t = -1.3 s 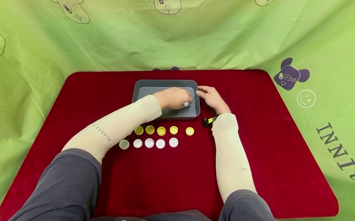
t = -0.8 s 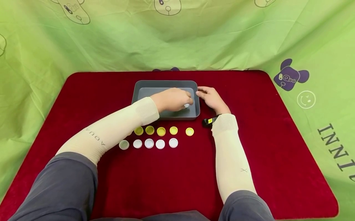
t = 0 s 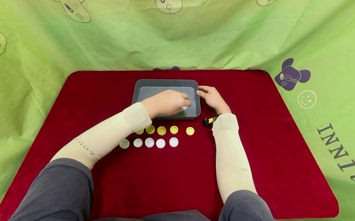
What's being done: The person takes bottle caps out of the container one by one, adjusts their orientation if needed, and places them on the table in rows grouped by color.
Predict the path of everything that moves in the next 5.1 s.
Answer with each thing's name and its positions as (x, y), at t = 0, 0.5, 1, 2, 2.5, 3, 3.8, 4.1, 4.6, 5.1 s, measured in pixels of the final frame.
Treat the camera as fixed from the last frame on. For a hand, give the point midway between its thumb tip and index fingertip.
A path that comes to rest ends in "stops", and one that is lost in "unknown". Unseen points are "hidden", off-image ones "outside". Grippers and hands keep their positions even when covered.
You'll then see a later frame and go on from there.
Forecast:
white bottle cap: (185, 108) (185, 110) (187, 115) (188, 130) (189, 137) (192, 144) hidden hidden (191, 146) (188, 144)
left hand: (189, 109) (190, 111) (191, 116) (193, 131) (195, 138) (196, 145) (196, 149) (195, 149) (192, 147) (162, 130)

